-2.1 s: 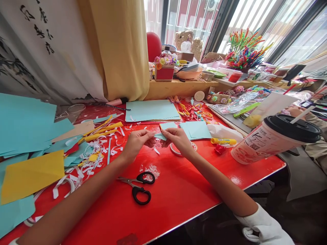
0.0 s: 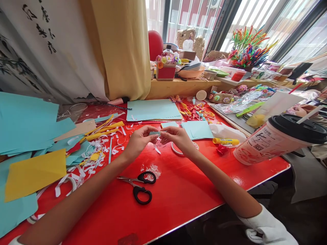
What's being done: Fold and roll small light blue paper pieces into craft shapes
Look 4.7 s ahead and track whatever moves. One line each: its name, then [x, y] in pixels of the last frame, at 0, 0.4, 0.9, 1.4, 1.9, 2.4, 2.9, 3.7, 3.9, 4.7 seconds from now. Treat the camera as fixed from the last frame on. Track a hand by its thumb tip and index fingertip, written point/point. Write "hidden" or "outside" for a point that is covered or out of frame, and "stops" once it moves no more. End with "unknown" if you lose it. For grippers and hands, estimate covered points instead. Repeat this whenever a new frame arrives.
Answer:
small folded light blue paper: [155, 133] [157, 133] [159, 135] [159, 137] [158, 139] [158, 138] [161, 141] [161, 139] [159, 140] [154, 140]
left hand: [160, 135]/[159, 132] [159, 134]/[161, 131] [158, 136]/[162, 132] [160, 134]/[160, 136] [159, 137]/[161, 134] [160, 139]/[161, 136] [160, 141]/[161, 138] [159, 137]/[160, 140] [159, 138]/[160, 142] [157, 132]/[155, 137]
right hand: [162, 132]/[160, 133] [163, 133]/[161, 133] [166, 134]/[164, 134] [163, 137]/[162, 137] [163, 137]/[163, 137] [162, 137]/[165, 137] [161, 139]/[162, 145] [163, 130]/[161, 140] [159, 140]/[161, 147] [155, 144]/[158, 149]

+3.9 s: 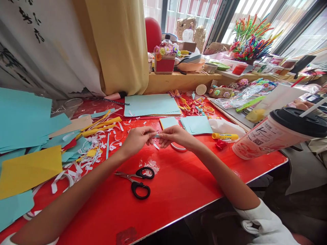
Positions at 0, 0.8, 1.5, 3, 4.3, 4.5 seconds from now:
small folded light blue paper: [157, 135] [152, 136] [149, 139] [151, 139] [153, 136] [153, 135]
left hand: [156, 133]/[158, 137] [155, 127]/[153, 132] [156, 133]/[148, 137] [153, 132]/[149, 134] [150, 128]/[150, 132] [150, 126]/[150, 133]
right hand: [157, 135]/[159, 142] [153, 139]/[156, 144] [149, 148]/[153, 153] [153, 148]/[158, 152] [152, 142]/[154, 149] [152, 141]/[153, 148]

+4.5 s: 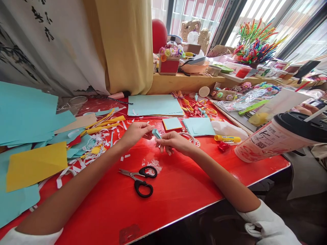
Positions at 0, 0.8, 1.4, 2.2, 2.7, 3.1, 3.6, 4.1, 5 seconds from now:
small folded light blue paper: [157, 134] [158, 134] [159, 134] [153, 132] [154, 135] [158, 133] [157, 138] [156, 139] [144, 155]
left hand: [155, 126]/[154, 133] [160, 133]/[156, 137] [159, 131]/[155, 135] [155, 128]/[152, 131] [157, 135]/[155, 138] [160, 134]/[158, 135] [160, 131]/[156, 136] [159, 131]/[155, 136] [146, 143]/[143, 142]
right hand: [157, 141]/[157, 148] [159, 139]/[161, 144] [160, 142]/[162, 147] [159, 140]/[160, 144] [164, 128]/[162, 132] [160, 133]/[161, 139] [156, 141]/[158, 148] [154, 142]/[157, 146] [173, 145]/[178, 146]

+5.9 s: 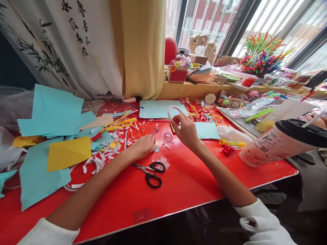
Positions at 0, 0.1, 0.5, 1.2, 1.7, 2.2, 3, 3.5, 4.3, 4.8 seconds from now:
small folded light blue paper: [156, 148] [156, 148] [156, 148] [156, 148] [156, 148] [156, 148] [157, 137] [161, 136] stops
white double-sided tape roll: [176, 117] [176, 119] [170, 122] [165, 128] [169, 129] [170, 128] [178, 132] [174, 158] [174, 155] [174, 155]
left hand: [156, 145]/[153, 145] [157, 147]/[153, 145] [161, 152]/[154, 146] [165, 132]/[167, 128] [165, 131]/[166, 132] [154, 117]/[160, 111] [160, 139]/[157, 140] [166, 131]/[162, 132] [166, 132]/[167, 134] [165, 132]/[167, 136]
right hand: [172, 120]/[174, 123] [172, 122]/[173, 124] [174, 123]/[173, 126] [168, 132]/[169, 133] [168, 134]/[167, 130] [178, 125]/[176, 126] [189, 116]/[188, 118] [164, 138]/[166, 143] stops

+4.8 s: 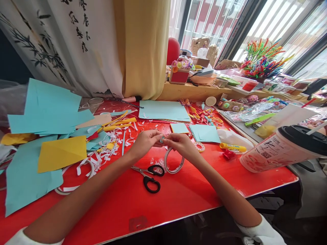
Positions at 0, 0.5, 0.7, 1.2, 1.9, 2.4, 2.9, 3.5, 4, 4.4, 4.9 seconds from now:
small folded light blue paper: [162, 140] [162, 140] [164, 139] [164, 139] [163, 136] [162, 137] [164, 137] [162, 134] [162, 134] stops
white double-sided tape roll: [174, 159] [175, 159] [175, 159] [175, 158] [172, 154] [173, 156] [175, 156] [177, 153] [176, 152] [182, 153] [182, 149]
left hand: [166, 135]/[167, 138] [167, 135]/[168, 137] [166, 136]/[167, 136] [165, 138]/[169, 135] [162, 136]/[167, 132] [163, 139]/[166, 135] [163, 138]/[166, 134] [159, 131]/[162, 129] [160, 131]/[162, 129] [162, 128]/[163, 126] [163, 128]/[163, 126]
right hand: [163, 140]/[167, 147] [164, 139]/[165, 144] [164, 139]/[168, 145] [165, 139]/[164, 143] [166, 137]/[165, 141] [164, 139]/[164, 143] [167, 141]/[165, 143] [172, 139]/[169, 145] [168, 140]/[168, 146] [173, 136]/[172, 144] [175, 134]/[173, 141]

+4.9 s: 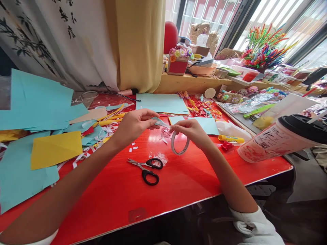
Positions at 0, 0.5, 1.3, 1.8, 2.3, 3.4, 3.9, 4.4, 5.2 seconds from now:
small folded light blue paper: [160, 122] [160, 123] [160, 130] [160, 130] [160, 129] [161, 147] [160, 145] [159, 138] [147, 130]
white double-sided tape roll: [180, 141] [180, 140] [176, 141] [172, 137] [174, 130] [173, 112] [172, 114] [155, 100] [142, 82]
black-handled scissors: [146, 169] [146, 169] [146, 169] [146, 169] [146, 169] [146, 169] [146, 169] [146, 169] [156, 163]
left hand: [160, 120]/[161, 118] [161, 120]/[160, 118] [160, 132]/[160, 124] [154, 127]/[157, 128] [157, 129]/[157, 132] [168, 140]/[163, 123] [167, 137]/[168, 122] [160, 131]/[158, 113] [151, 121]/[149, 96]
right hand: [173, 126]/[171, 133] [173, 127]/[170, 132] [170, 131]/[166, 133] [168, 134]/[164, 131] [169, 128]/[166, 126] [174, 128]/[165, 121] [173, 131]/[161, 123] [153, 162]/[155, 157] [168, 168]/[152, 160]

